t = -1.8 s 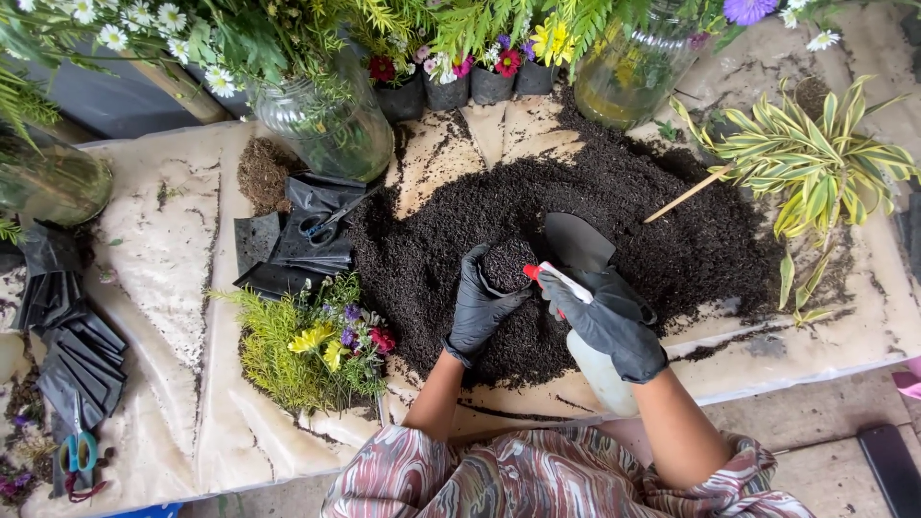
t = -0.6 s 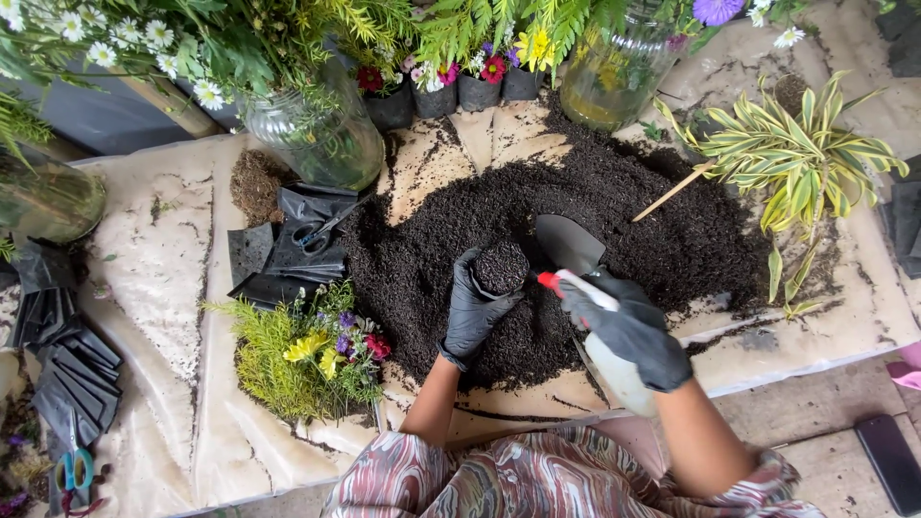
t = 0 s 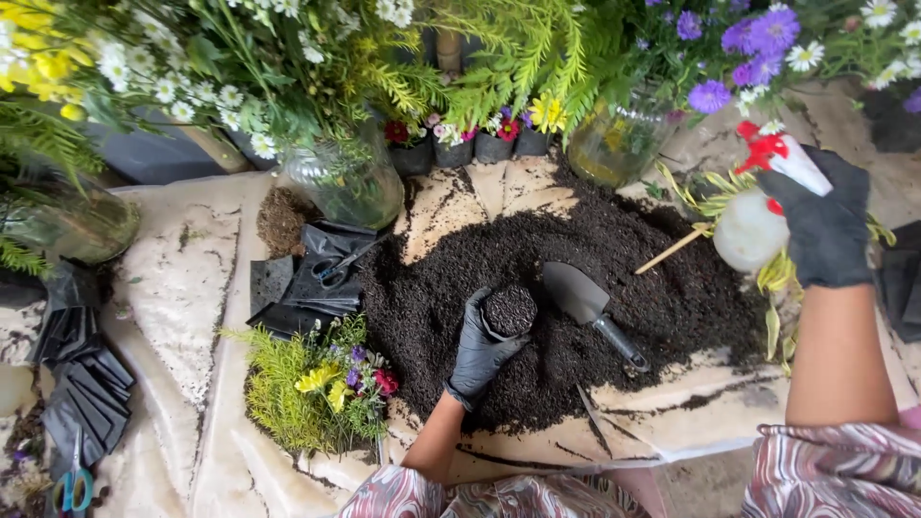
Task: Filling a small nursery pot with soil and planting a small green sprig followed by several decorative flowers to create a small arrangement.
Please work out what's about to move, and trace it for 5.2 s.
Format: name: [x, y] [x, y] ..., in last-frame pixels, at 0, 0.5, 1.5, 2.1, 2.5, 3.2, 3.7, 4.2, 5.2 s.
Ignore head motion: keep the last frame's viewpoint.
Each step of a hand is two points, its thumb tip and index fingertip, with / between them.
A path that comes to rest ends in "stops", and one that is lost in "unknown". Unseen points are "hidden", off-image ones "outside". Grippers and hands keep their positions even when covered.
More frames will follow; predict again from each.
white spray bottle with red trigger: [760, 209] [671, 172] stops
long yellow-green sprig: hidden hidden [270, 346] [373, 232] [473, 253] [459, 252] [563, 240] [566, 257] [494, 279]
forked yellow-green sprig: hidden hidden hidden [354, 267] [448, 279] [423, 280] [507, 272] [443, 260] [428, 278]
left hand: [527, 336]/[490, 289] [528, 336]/[472, 276] [283, 353]/[262, 358] [365, 291]/[356, 286] [419, 318]/[416, 299] [423, 308]/[415, 290] [515, 330]/[499, 321] [484, 309]/[477, 305] [469, 320]/[455, 299]
right hand: [759, 168]/[777, 149] [680, 145]/[691, 119] [712, 326]/[717, 318] [499, 350]/[495, 324] [481, 345]/[471, 337] [465, 340]/[459, 314] [501, 313]/[509, 292] [516, 293]/[534, 276] [502, 303]/[512, 305]

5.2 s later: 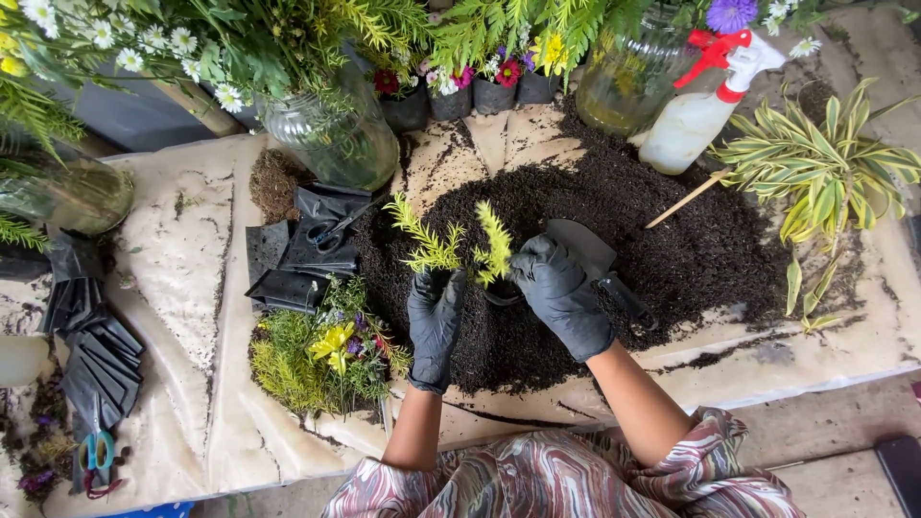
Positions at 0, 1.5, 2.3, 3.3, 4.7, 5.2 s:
long yellow-green sprig: [494, 242] [567, 226] [531, 215] stops
forked yellow-green sprig: [427, 242] [505, 247] [498, 236] [513, 228] stops
short yellow-green sprig: hidden hidden hidden hidden [470, 240] [490, 250]
left hand: [469, 284]/[454, 264] [496, 277]/[494, 264] [495, 274]/[490, 264] [383, 315]/[369, 285] [478, 267]/[475, 255] [489, 269]/[487, 258]
right hand: [503, 267]/[514, 268] [520, 261]/[536, 241] [512, 258]/[524, 246] [537, 272]/[541, 256] stops

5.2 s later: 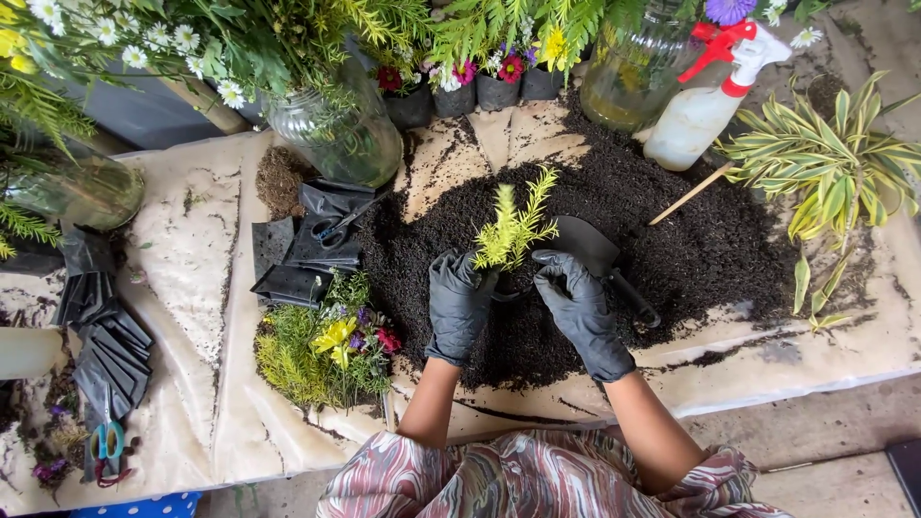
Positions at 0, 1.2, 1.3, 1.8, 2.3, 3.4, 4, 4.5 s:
yellow chrysanthemum flower: [334, 335] [334, 335] [334, 335] [334, 335] [334, 335] [518, 318] [537, 267] [520, 267]
left hand: [490, 266]/[488, 256] [493, 269]/[487, 267] [495, 269]/[486, 267] [492, 271]/[480, 266] [483, 294]/[459, 266] [520, 341]/[512, 332] [499, 306]/[462, 270] [520, 309]/[474, 264]
right hand: [534, 269]/[537, 251] [497, 259]/[503, 249] [499, 262]/[505, 250] [530, 254]/[540, 243] [527, 261]/[532, 251] [504, 324]/[513, 308] [515, 269]/[524, 247] [507, 277]/[527, 254]

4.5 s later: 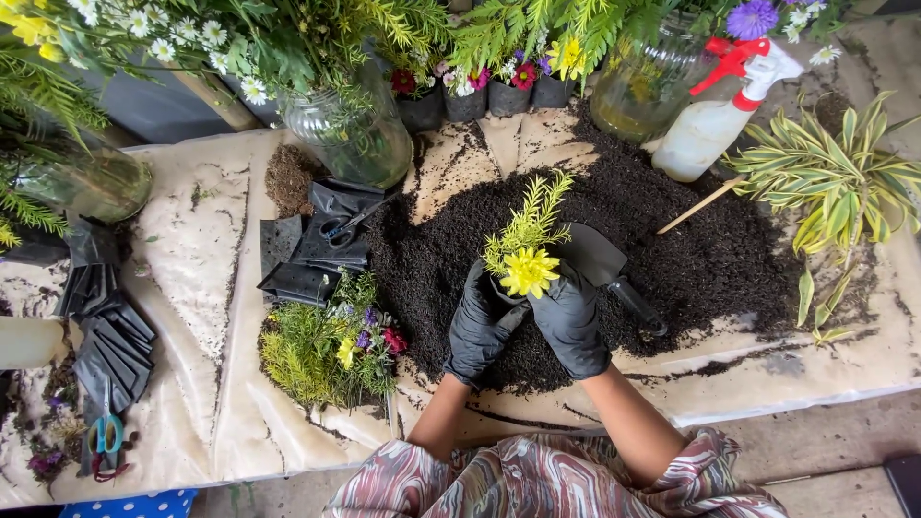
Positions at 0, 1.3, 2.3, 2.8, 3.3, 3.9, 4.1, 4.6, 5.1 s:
crimson daisy flower: [393, 341] [393, 341] [393, 341] [483, 335] [547, 307] [560, 269] [553, 274] [542, 274] [543, 275]
left hand: [528, 312]/[484, 266] [525, 309]/[486, 263] [398, 344]/[388, 343] [480, 338]/[472, 325] [520, 329]/[490, 307] [526, 315]/[480, 267] [526, 315]/[483, 266] stops
right hand: [515, 280]/[536, 257] [516, 282]/[524, 276] [539, 288]/[550, 286] [491, 338]/[493, 322] [543, 307]/[547, 300] [541, 284]/[554, 264] [530, 283]/[544, 271] stops

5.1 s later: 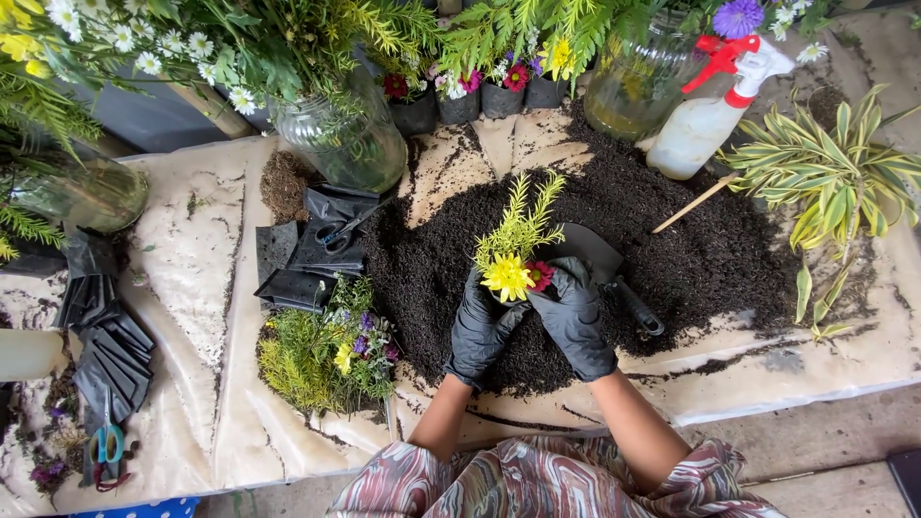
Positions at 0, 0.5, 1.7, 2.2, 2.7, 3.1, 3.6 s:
small purple flower sprig: [363, 334] [363, 334] [322, 298] [436, 319] [447, 323] [464, 317] [492, 303]
green sprig with tiny white flowers: hidden [349, 297] [334, 317] [484, 339] [489, 329] [472, 335] [498, 320]
left hand: [520, 313]/[480, 266] [520, 311]/[475, 263] [302, 334]/[299, 331] [430, 366]/[434, 342] [435, 367]/[439, 353] [363, 362]/[366, 350] [457, 368]/[440, 349]
right hand: [520, 286]/[539, 264] [522, 281]/[534, 268] [550, 299]/[556, 277] [493, 354]/[468, 351] [475, 365]/[470, 334] [510, 345]/[489, 332] [509, 345]/[508, 317]

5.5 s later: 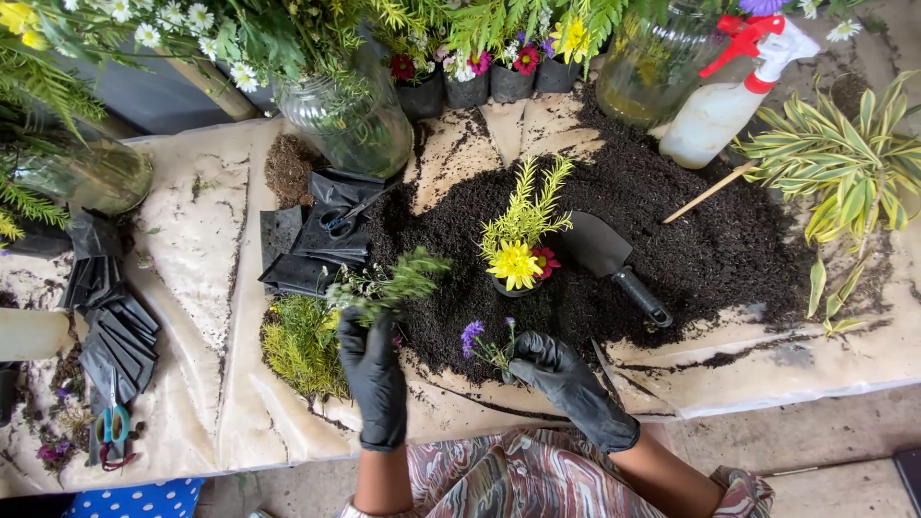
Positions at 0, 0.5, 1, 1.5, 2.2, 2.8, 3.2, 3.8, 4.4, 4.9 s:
small purple flower sprig: [476, 338] [486, 304] [480, 301] [506, 288] [587, 277] [538, 280] [523, 281] [530, 285] stops
green sprig with tiny white flowers: [389, 286] [465, 340] [510, 367] [403, 313] [364, 300] stops
left hand: [388, 320]/[371, 306] [456, 344]/[445, 334] [498, 349]/[486, 355] [409, 328]/[402, 325] [490, 317]/[483, 299] [504, 274]/[492, 257] [498, 270]/[491, 257] [477, 291]/[477, 282] [356, 330]/[352, 308] [329, 339]/[329, 325]
right hand: [551, 341]/[525, 357] [533, 342]/[517, 332] [520, 340]/[505, 326] [519, 334]/[536, 294] [581, 284]/[583, 282] [535, 275]/[544, 271] [512, 282]/[524, 274] [516, 284]/[533, 272] [570, 299]/[567, 289] [548, 318]/[548, 303]

